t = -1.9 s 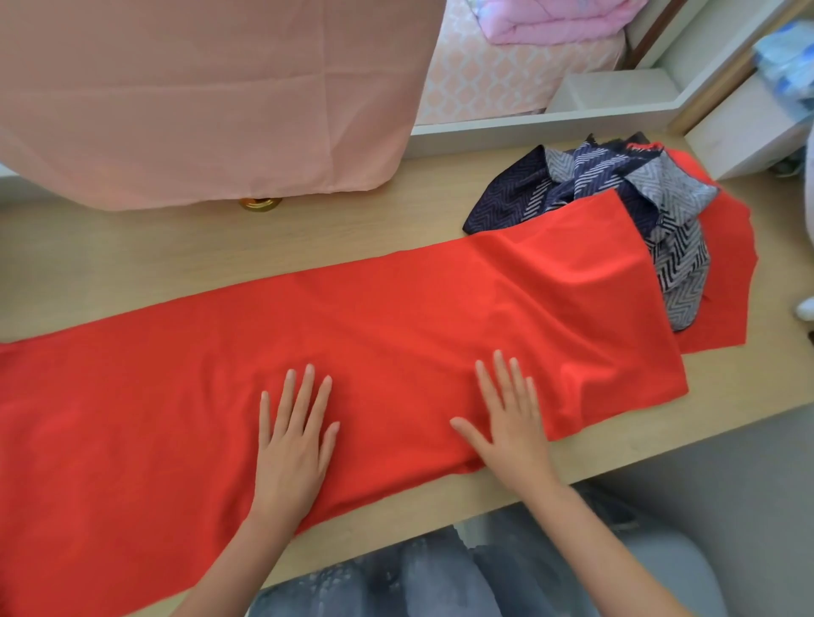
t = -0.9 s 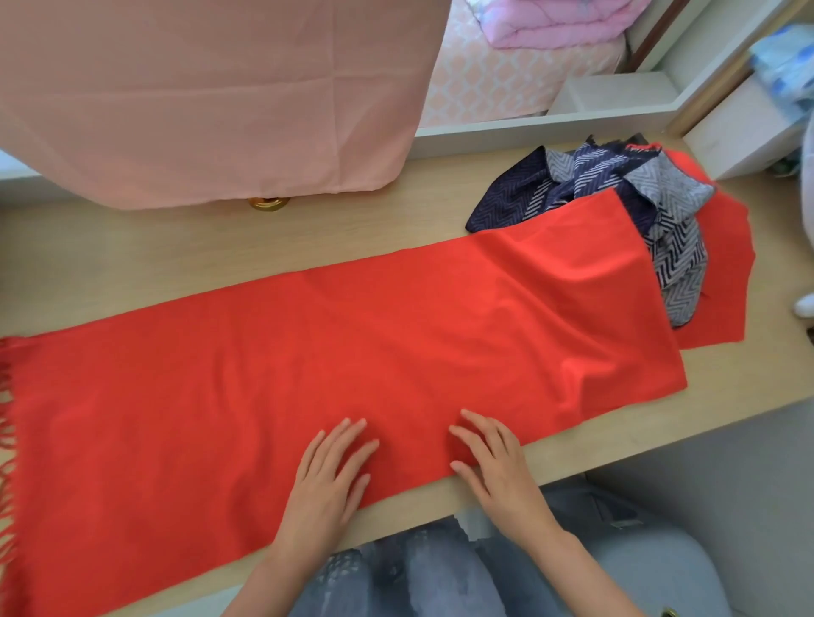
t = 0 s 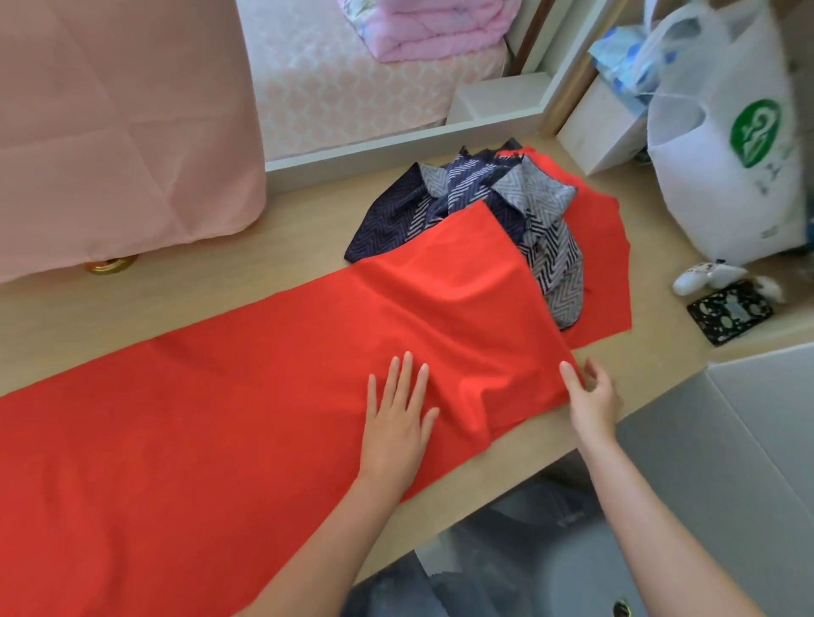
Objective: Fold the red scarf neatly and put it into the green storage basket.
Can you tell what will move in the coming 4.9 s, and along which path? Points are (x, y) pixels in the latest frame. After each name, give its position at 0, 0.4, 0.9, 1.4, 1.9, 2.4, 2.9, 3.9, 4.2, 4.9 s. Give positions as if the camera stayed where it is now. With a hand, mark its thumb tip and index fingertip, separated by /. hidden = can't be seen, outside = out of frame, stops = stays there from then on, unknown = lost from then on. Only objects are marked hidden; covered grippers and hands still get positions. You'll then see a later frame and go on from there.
red fringed scarf: (242, 445) (259, 428) (271, 422) (269, 417) (268, 408) (265, 406) (288, 392) (151, 472) (33, 546) outside
left hand: (431, 409)/(418, 374) (436, 412)/(426, 371) (421, 360)/(406, 328) (400, 334)/(377, 303) (402, 334)/(378, 302) (396, 303)/(376, 281) (515, 294)/(500, 303) (272, 424)/(262, 407) (7, 591)/outside outside
right hand: (562, 360)/(582, 359) (578, 348)/(592, 350) (529, 273)/(540, 257) (459, 231)/(458, 219) (479, 206)/(487, 180) (533, 320)/(540, 323) (500, 347)/(488, 326) (259, 377)/(311, 347) (33, 480)/(13, 443) outside

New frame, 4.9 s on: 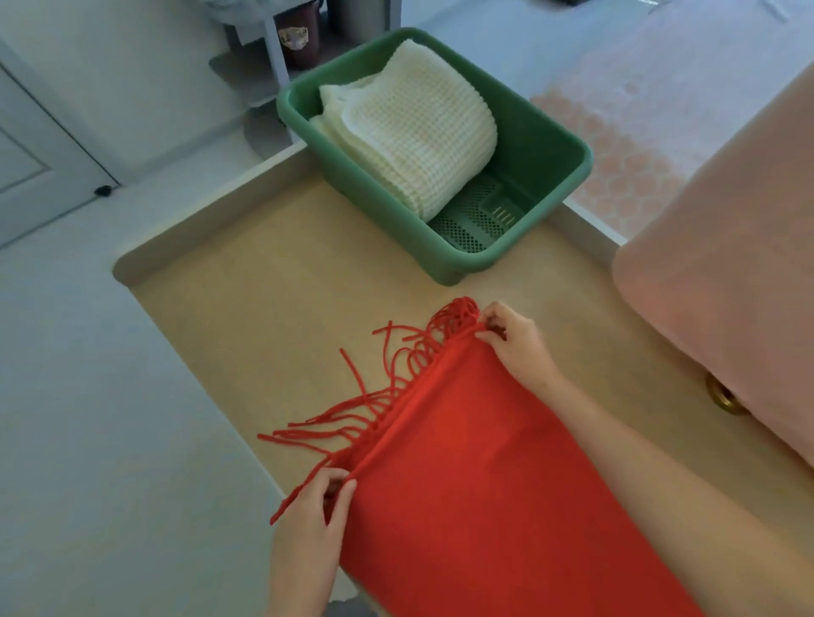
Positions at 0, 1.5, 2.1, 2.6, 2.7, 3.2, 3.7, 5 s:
red fringed scarf: (490, 502) (521, 510) (527, 510) (527, 525) (534, 532) (536, 532) (527, 525) (519, 522)
left hand: (356, 483)/(355, 484) (533, 470)/(533, 422) outside/(601, 610) outside outside outside outside/(604, 570) outside
right hand: (478, 336)/(479, 326) (604, 517)/(630, 481) outside outside outside outside outside (727, 570)/(713, 561)

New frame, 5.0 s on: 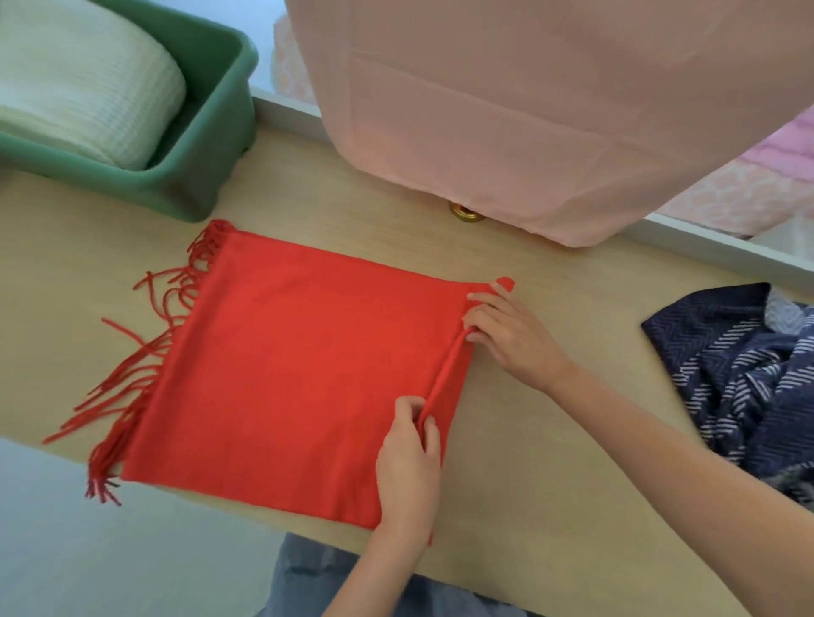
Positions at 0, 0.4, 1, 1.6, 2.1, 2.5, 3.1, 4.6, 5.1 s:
red fringed scarf: (305, 375) (257, 377) (248, 374) (248, 378) (242, 373) (247, 366) (376, 365) (381, 279) (387, 278)
left hand: (427, 416)/(429, 408) (224, 378)/(223, 365) (173, 395)/(158, 383) (186, 422)/(158, 410) (142, 412)/(125, 396) (212, 406)/(203, 366) (351, 436)/(347, 386) (336, 225)/(328, 226) (338, 249)/(326, 244)
right hand: (466, 328)/(469, 329) (246, 278)/(268, 268) (213, 269)/(211, 246) (223, 307)/(199, 295) (204, 297)/(184, 272) (247, 372)/(275, 325) (392, 371)/(401, 315) (450, 213)/(444, 237) (462, 243)/(472, 240)

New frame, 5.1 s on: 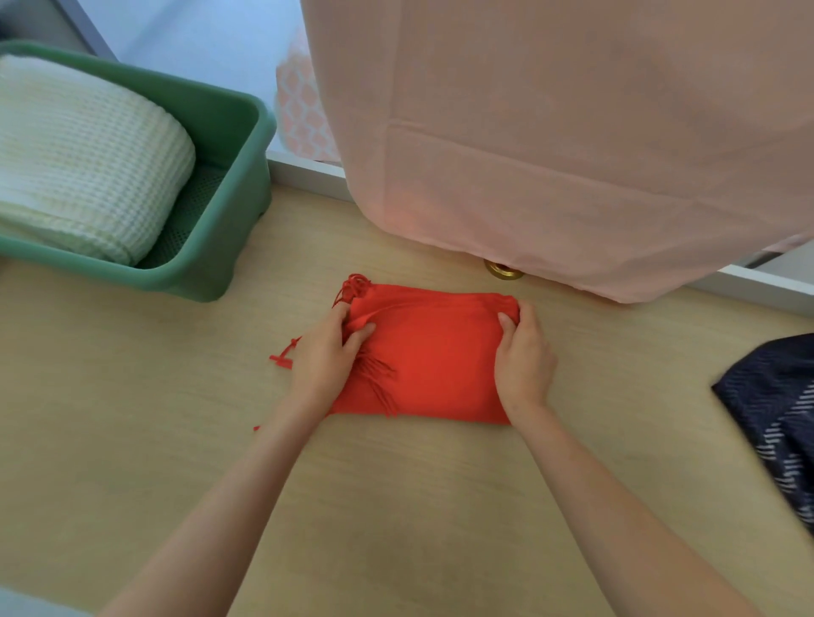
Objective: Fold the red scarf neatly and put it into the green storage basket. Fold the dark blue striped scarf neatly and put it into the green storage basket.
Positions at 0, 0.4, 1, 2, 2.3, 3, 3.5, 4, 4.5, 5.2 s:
red fringed scarf: (426, 354) (437, 348) (440, 376) (438, 390) (438, 400) (108, 145) (185, 187) (192, 203) (196, 208) (174, 200)
left hand: (371, 325)/(355, 319) (380, 291)/(354, 295) (372, 368)/(345, 344) (418, 388)/(377, 337) (394, 387)/(367, 349) (64, 201)/outside (144, 233)/(96, 217) (188, 221)/(172, 215) (165, 211)/(170, 212) (592, 351)/(590, 338)
right hand: (509, 311)/(517, 305) (509, 310)/(526, 305) (533, 392)/(534, 398) (505, 404)/(519, 366) (502, 394)/(514, 350) (156, 27)/outside (206, 126)/(175, 119) (214, 202)/(204, 157) (220, 185)/(183, 138) (683, 394)/(669, 360)

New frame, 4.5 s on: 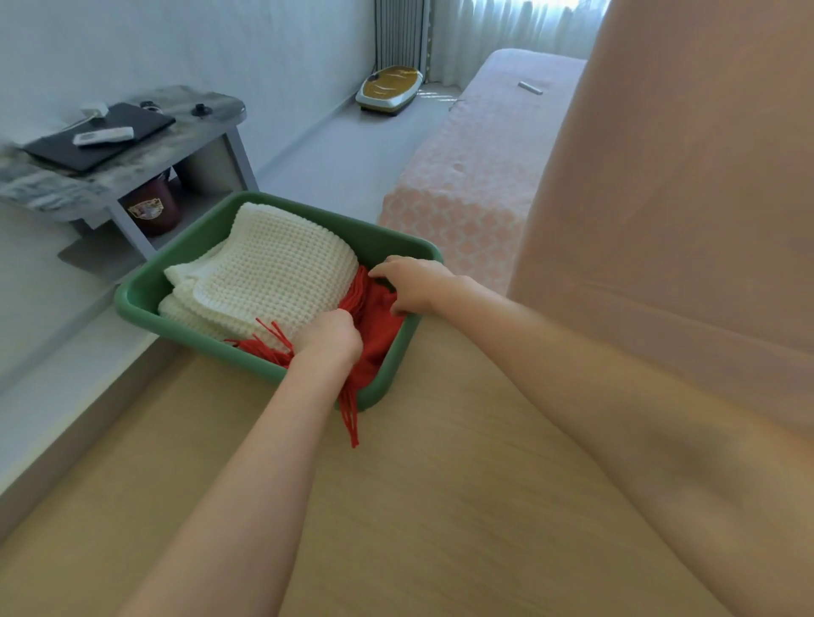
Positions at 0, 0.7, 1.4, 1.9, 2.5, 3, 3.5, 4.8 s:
dark blue herringbone-striped scarf: outside outside outside outside outside outside outside (357, 579)
left hand: (349, 331)/(345, 329) outside/(805, 516) outside outside outside outside outside (94, 563)/(79, 513)
right hand: (395, 311)/(368, 270) outside outside outside outside outside (590, 576)/(605, 587) (182, 455)/(194, 407)

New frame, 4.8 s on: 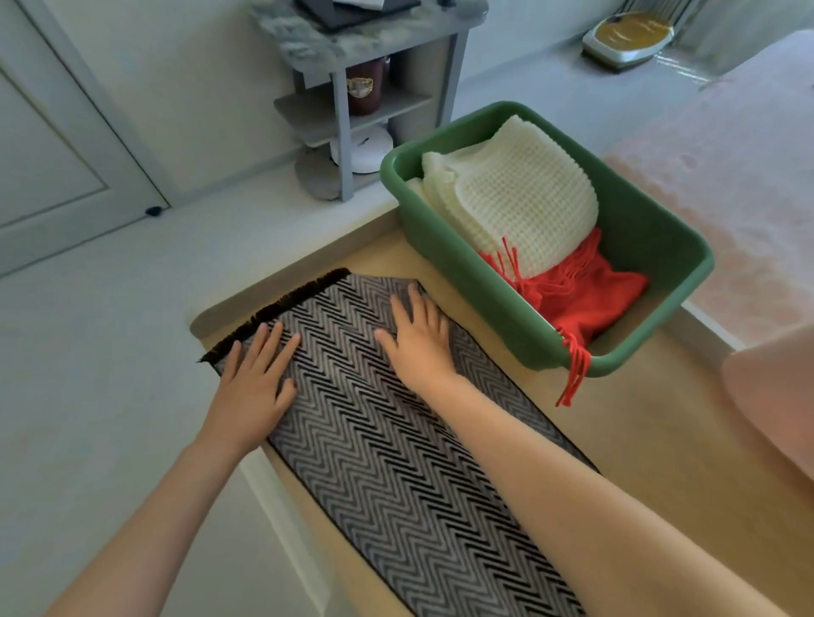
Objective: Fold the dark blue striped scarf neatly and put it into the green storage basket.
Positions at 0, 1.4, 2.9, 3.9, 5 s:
dark blue herringbone-striped scarf: (432, 496) (499, 533) outside outside outside
left hand: (295, 372)/(290, 328) (386, 447)/(374, 403) outside outside outside
right hand: (380, 325)/(396, 290) (498, 539)/(523, 482) outside outside outside

